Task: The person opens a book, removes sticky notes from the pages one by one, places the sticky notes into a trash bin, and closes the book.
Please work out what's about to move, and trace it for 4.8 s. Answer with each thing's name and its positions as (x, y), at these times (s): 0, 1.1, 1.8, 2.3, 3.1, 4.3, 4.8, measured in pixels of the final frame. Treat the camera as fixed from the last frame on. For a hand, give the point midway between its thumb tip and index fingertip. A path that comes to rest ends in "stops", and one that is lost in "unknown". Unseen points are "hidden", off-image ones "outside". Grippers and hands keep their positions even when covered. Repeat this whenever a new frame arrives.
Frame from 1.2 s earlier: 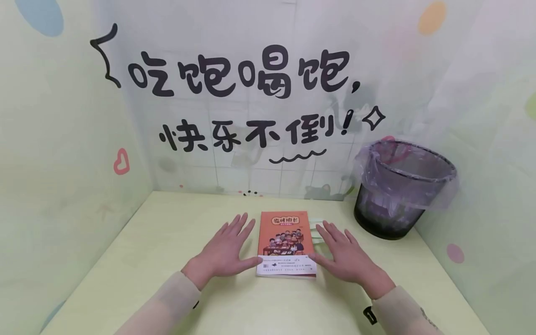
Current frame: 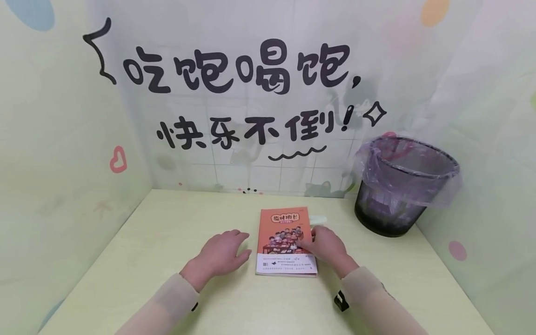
orange paperback book: (286, 240) (283, 238) (268, 239) (264, 239) stops
left hand: (242, 243) (231, 240) (211, 196) (239, 225) (238, 240) stops
right hand: (297, 241) (286, 214) (249, 250) (243, 260) (252, 254) (297, 241) (296, 242)

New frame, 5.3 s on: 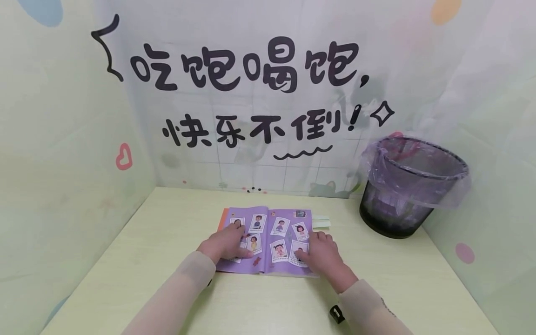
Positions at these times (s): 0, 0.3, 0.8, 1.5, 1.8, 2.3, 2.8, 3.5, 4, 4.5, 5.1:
right hand: (297, 242) (294, 230) (294, 236) (294, 231) (298, 231) (295, 236) (292, 225) (286, 218) (254, 241) (247, 250) (247, 252)

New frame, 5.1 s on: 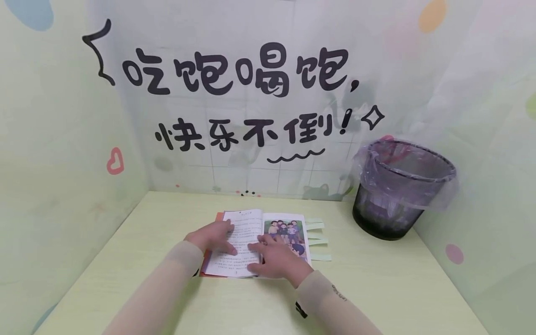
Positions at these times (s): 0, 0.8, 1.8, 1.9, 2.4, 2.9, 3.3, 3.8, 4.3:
right hand: (240, 255) (269, 245) (291, 241) (290, 239) (292, 237) (283, 226) (263, 237) (247, 247) (242, 254)

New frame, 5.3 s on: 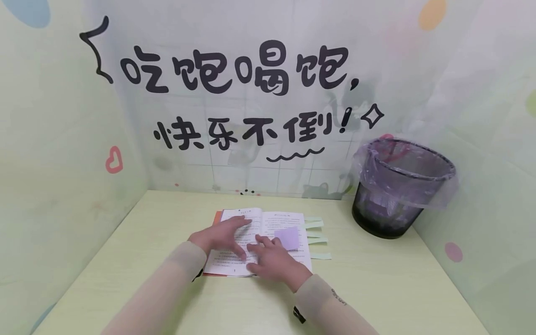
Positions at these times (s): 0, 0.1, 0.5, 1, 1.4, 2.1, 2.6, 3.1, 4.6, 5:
purple square sticky note: (286, 239) (286, 239) (286, 239) (286, 239) (286, 239) (284, 241) (283, 240) (283, 236) (301, 212) (330, 187)
right hand: (240, 255) (240, 256) (241, 255) (256, 237) (274, 240) (280, 242) (279, 243) (280, 239) (302, 216) (334, 190)

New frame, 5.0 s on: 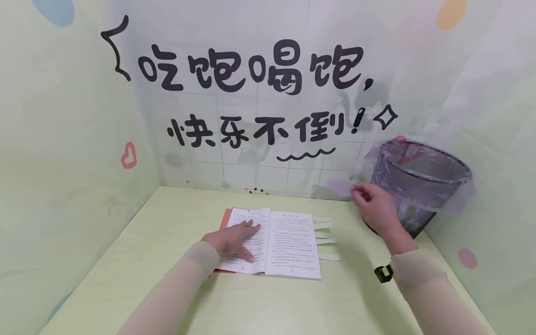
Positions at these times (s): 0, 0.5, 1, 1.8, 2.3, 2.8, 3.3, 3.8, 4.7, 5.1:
purple square sticky note: (341, 188) (396, 154) hidden hidden hidden hidden hidden hidden hidden hidden
pale green sticky tab: (323, 225) (323, 225) (323, 225) (323, 225) (323, 225) (323, 225) (323, 225) (320, 224) (322, 223) (330, 208)
right hand: (345, 191) (400, 159) (423, 162) (345, 189) (319, 214) (317, 226) (318, 225) (315, 226) (321, 222) (326, 211)

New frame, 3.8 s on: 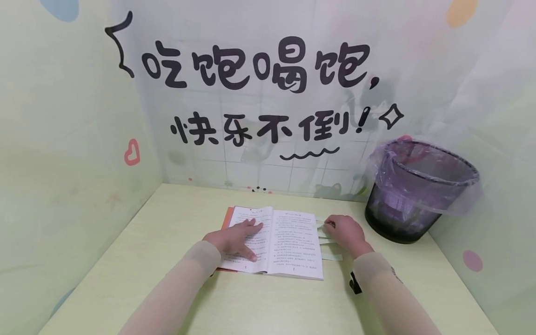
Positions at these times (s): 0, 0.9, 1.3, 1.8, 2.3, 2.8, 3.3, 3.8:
pale green sticky tab: (323, 224) (325, 223) (334, 208) (353, 173) (407, 147) hidden hidden hidden
right hand: (318, 226) (324, 222) (330, 210) (350, 179) (406, 154) (429, 162) (363, 177) (314, 235)

